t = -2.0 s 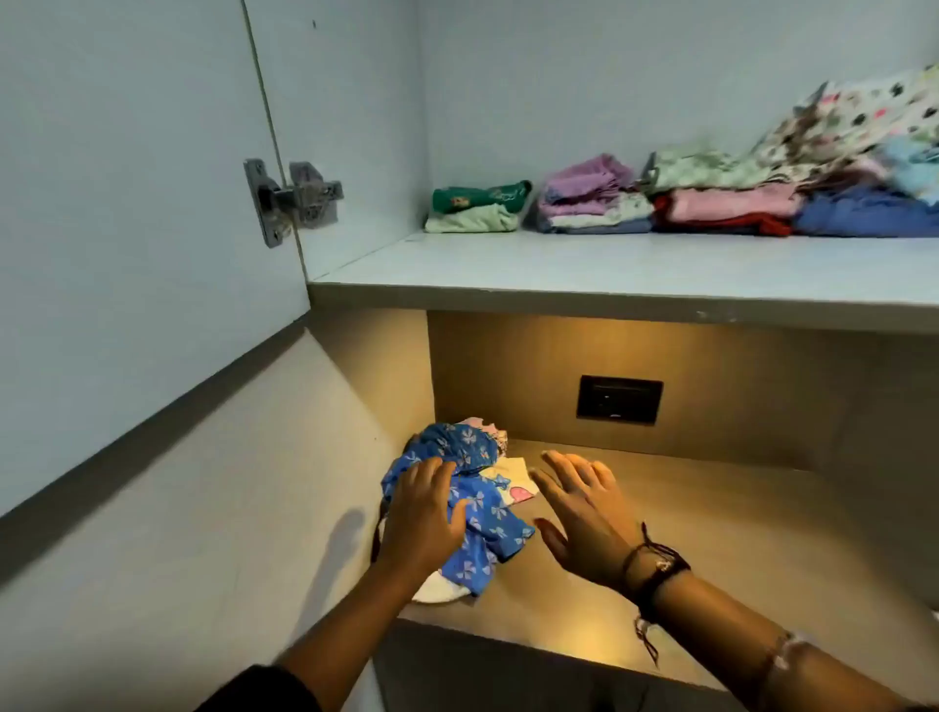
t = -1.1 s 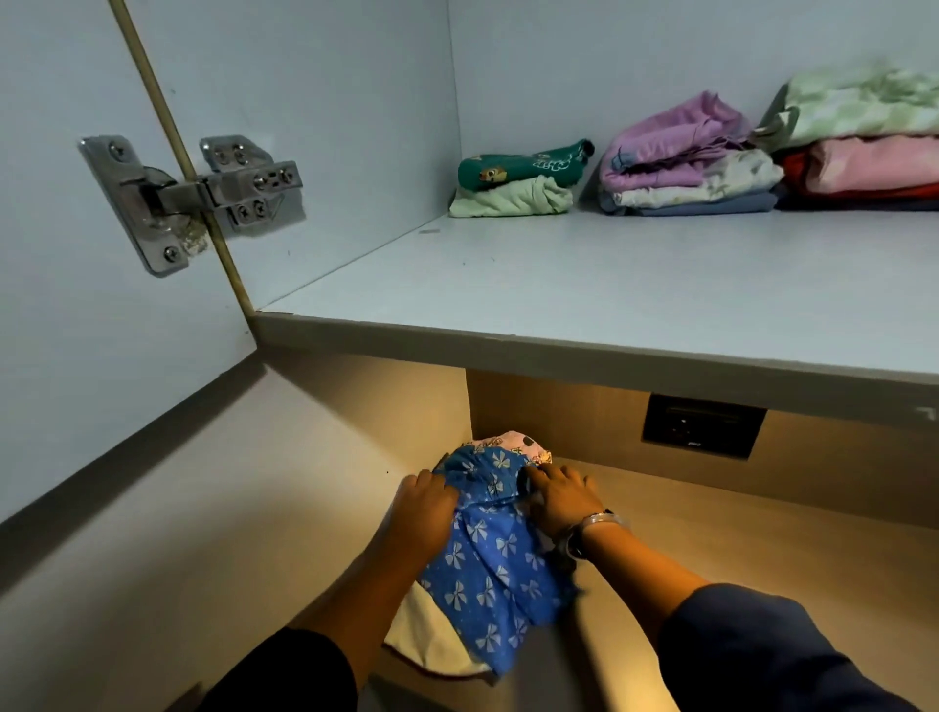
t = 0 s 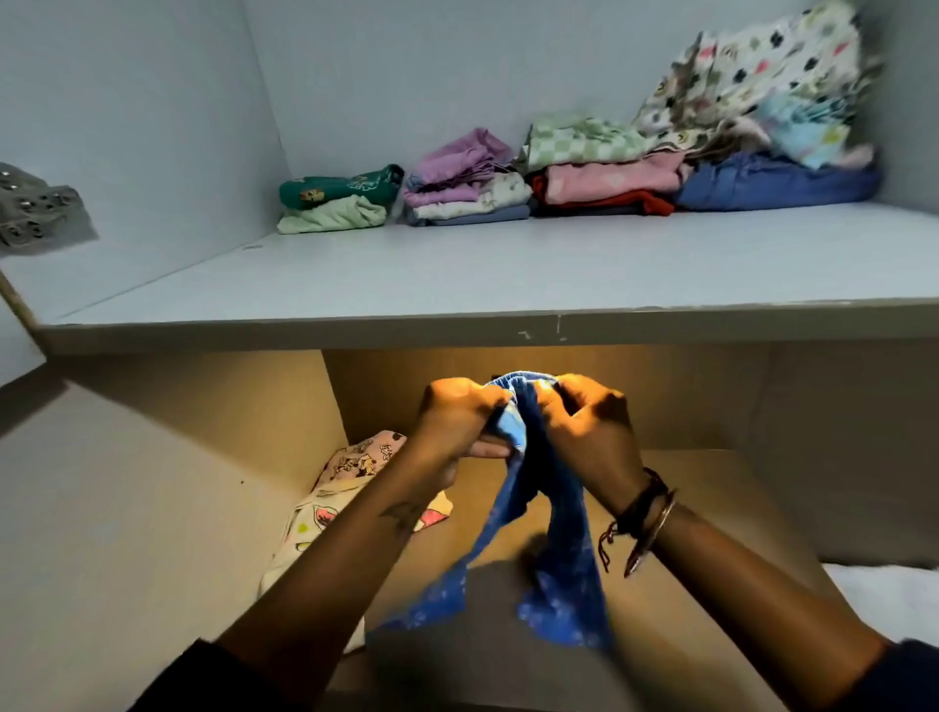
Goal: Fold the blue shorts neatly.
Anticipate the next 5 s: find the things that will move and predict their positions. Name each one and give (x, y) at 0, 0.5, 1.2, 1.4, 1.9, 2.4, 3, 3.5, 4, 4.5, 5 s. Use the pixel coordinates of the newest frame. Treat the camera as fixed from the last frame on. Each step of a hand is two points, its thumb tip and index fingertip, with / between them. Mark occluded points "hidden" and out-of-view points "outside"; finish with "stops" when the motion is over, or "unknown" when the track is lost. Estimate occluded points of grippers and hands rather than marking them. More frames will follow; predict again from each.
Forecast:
blue bow-print shorts: (540, 492) (561, 546) (469, 540) (464, 556) (533, 581) (556, 629) (609, 613) (618, 601) (631, 598) (642, 598) (642, 596)
left hand: (506, 398)/(508, 407) (535, 443)/(515, 378) (501, 431)/(506, 437) (508, 418)/(514, 416) (436, 485)/(447, 463) (447, 580)/(439, 579) (569, 544)/(543, 534) (550, 590)/(542, 597) (627, 530)/(622, 538) (645, 592)/(638, 555) (662, 598)/(646, 546)
right hand: (543, 387)/(545, 412) (558, 426)/(537, 393) (517, 634)/(503, 598) (499, 673)/(478, 634) (674, 623)/(662, 596) (616, 600)/(619, 551) (711, 602)/(689, 585) (519, 678)/(564, 606) (639, 598)/(635, 578) (684, 632)/(680, 583) (682, 591)/(665, 567)

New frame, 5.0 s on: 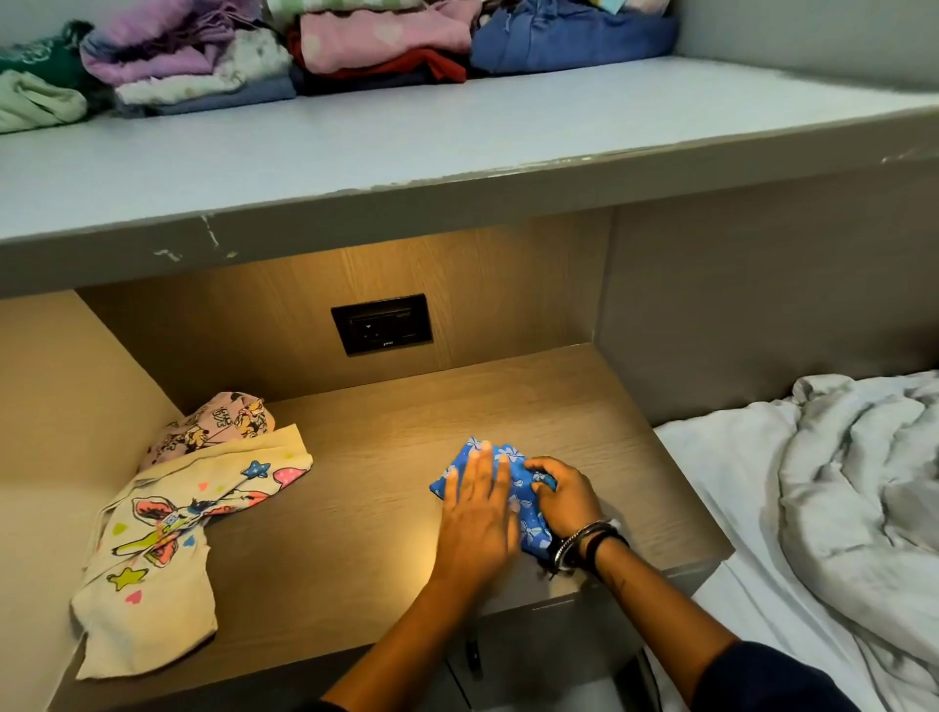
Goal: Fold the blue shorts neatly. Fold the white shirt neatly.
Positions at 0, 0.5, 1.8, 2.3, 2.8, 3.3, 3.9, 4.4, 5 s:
blue bow-print shorts: (516, 492) (500, 486) (586, 464) (602, 473) (618, 483) stops
white printed shirt: (166, 536) (166, 536) (166, 536) (175, 534) (158, 532) (312, 536) (360, 370) (411, 563) (426, 550)
left hand: (515, 499)/(500, 454) (516, 509)/(459, 478) (456, 509)/(447, 467) (157, 538)/(100, 514) (156, 447)/(157, 451) (256, 489)/(253, 467) (222, 327)/(238, 324) (304, 689)/(302, 671) (317, 513)/(300, 476)
right hand: (538, 485)/(523, 467) (525, 500)/(543, 485) (570, 500)/(590, 476) (226, 463)/(230, 432) (244, 423)/(237, 416) (357, 427)/(383, 406) (486, 311)/(489, 301) (536, 574)/(538, 557) (499, 476)/(518, 441)

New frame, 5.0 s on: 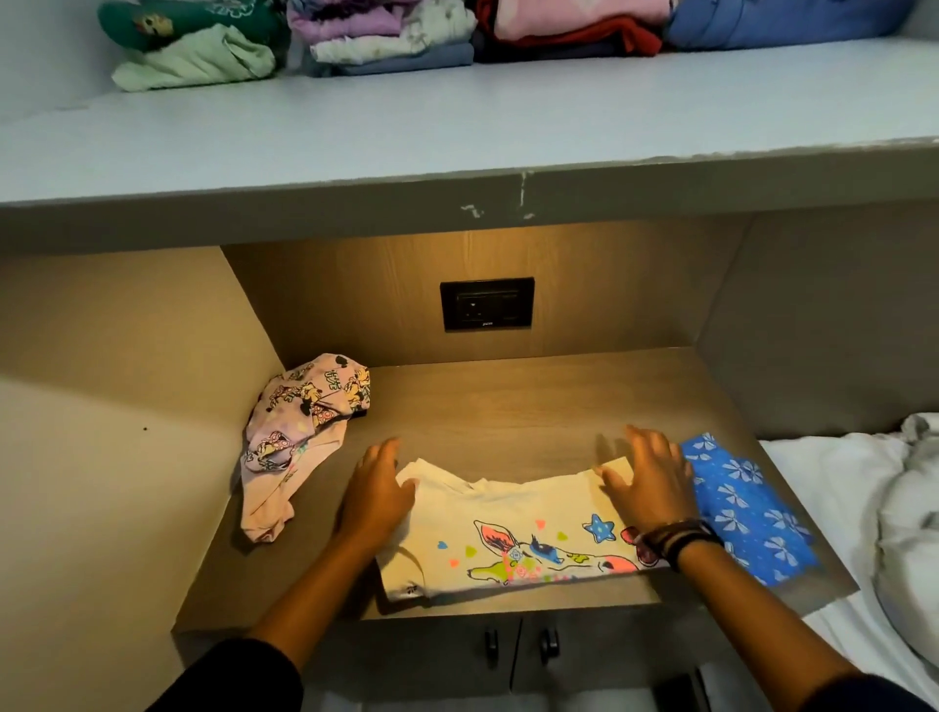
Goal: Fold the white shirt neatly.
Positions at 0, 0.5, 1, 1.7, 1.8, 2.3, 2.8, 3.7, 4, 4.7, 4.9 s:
white printed shirt: (521, 531) (509, 519) (514, 526) (500, 540) (506, 530) (505, 505) (494, 564) (457, 535) (470, 556) outside outside
left hand: (415, 479)/(399, 441) (454, 607)/(451, 556) (449, 652)/(460, 611) (475, 492)/(483, 495) (484, 499)/(482, 488) (515, 568)/(523, 505) (478, 621)/(494, 578) (436, 502)/(410, 485) (460, 550)/(440, 557) (712, 475)/(685, 461) (731, 497)/(679, 448)
right hand: (599, 470)/(620, 438) (516, 459)/(523, 434) (546, 664)/(516, 603) (559, 512)/(568, 530) (560, 506)/(567, 522) (526, 610)/(521, 530) (552, 594)/(534, 576) (488, 520)/(483, 474) (494, 543)/(510, 521) (737, 488)/(744, 472) (762, 510)/(777, 486)

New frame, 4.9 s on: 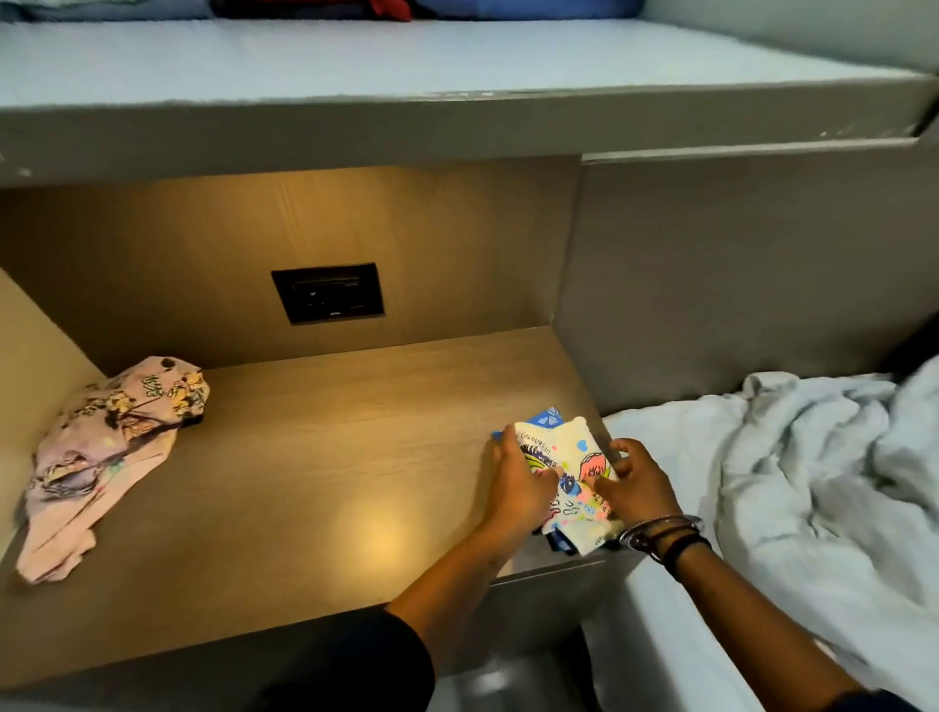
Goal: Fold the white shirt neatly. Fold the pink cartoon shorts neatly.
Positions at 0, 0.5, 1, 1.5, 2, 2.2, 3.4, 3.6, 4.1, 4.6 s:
pink cartoon shorts: (120, 418) (120, 418) (120, 418) (98, 419) (206, 455) (260, 473) (275, 368) (335, 521) (372, 511) (379, 509)
left hand: (557, 468)/(516, 426) (523, 480)/(513, 441) (92, 458)/(43, 420) outside/(9, 419) (104, 397)/(85, 388) (147, 401)/(130, 403) (155, 423)/(163, 426) (239, 605)/(244, 604) (311, 440)/(311, 441) (339, 543)/(352, 509)
right hand: (587, 477)/(602, 453) (572, 483)/(577, 446) (170, 451)/(183, 410) (176, 393)/(175, 394) (272, 346)/(277, 367) (315, 362)/(328, 373) (359, 370)/(341, 362) (405, 531)/(398, 547) (450, 462)/(449, 475) (383, 532)/(406, 494)

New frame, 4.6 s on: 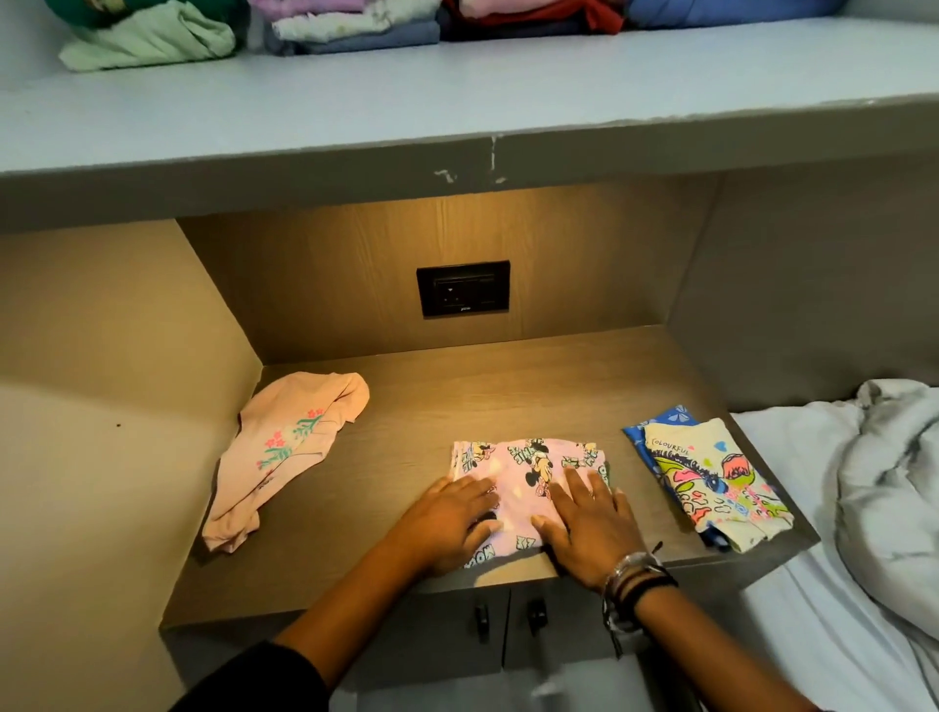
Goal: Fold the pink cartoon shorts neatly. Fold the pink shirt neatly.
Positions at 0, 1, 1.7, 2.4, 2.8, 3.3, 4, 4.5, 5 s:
pink cartoon shorts: (525, 492) (473, 534) (427, 516) (471, 486) (619, 481) (727, 464) (687, 448) stops
pink flower-print shirt: (282, 448) (282, 448) (282, 448) (282, 448) (282, 448) (282, 448) (282, 448) (283, 437) (316, 454)
left hand: (499, 519)/(500, 490) (443, 584)/(456, 558) (383, 496)/(383, 514) (422, 489)/(404, 514) (590, 453)/(613, 453) (702, 457)/(660, 421) (575, 458)/(562, 421) (243, 523)/(235, 505) (242, 442)/(240, 446)
right hand: (537, 513)/(547, 480) (543, 581)/(522, 558) (454, 465)/(467, 429) (482, 507)/(486, 491) (645, 457)/(659, 436) (723, 447)/(725, 444) (666, 456)/(673, 424) (303, 470)/(304, 457) (365, 396)/(359, 394)

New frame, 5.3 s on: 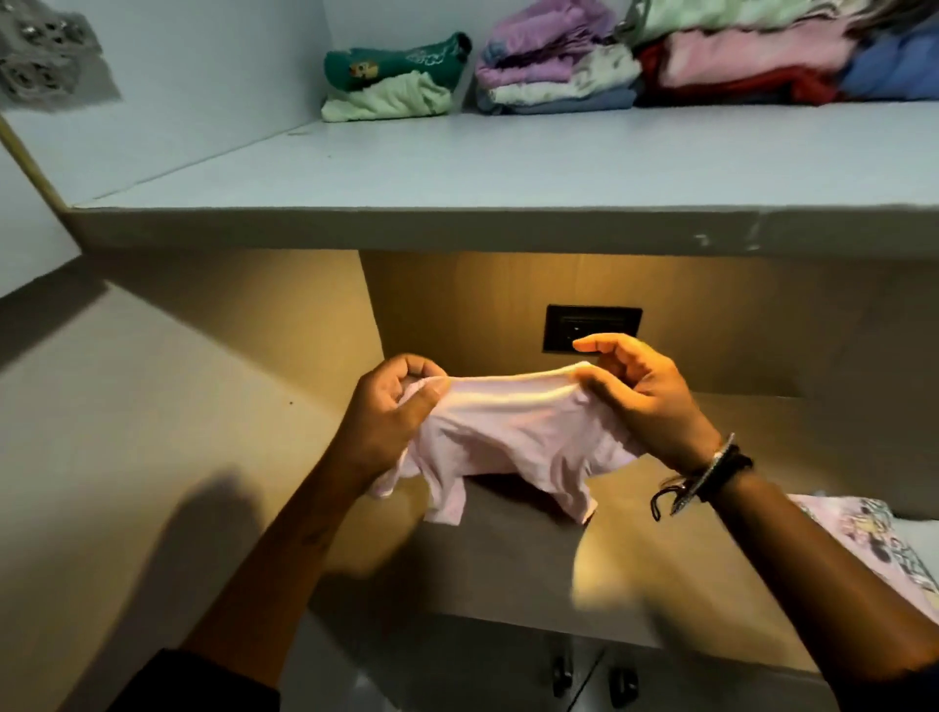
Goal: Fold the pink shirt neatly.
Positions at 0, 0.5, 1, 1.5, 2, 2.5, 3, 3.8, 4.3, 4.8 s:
pink flower-print shirt: (511, 436) (603, 545) (576, 533) (566, 525) (573, 499) (574, 534) (559, 531) (559, 510) (580, 539) (566, 561)
left hand: (444, 383)/(442, 382) (498, 442)/(505, 429) (488, 422)/(502, 377) (501, 525)/(495, 483) (510, 634)/(516, 545) (471, 602)/(480, 600) (457, 475)/(449, 492) (509, 558)/(492, 507) (519, 664)/(552, 605) (557, 629)/(549, 631)
right hand: (576, 377)/(571, 350) (726, 456)/(709, 465) (659, 417)/(655, 405) (612, 522)/(627, 483) (593, 557)/(596, 513) (717, 642)/(701, 630) (648, 479)/(648, 488) (607, 495)/(602, 461) (589, 683)/(590, 603) (625, 626)/(620, 637)

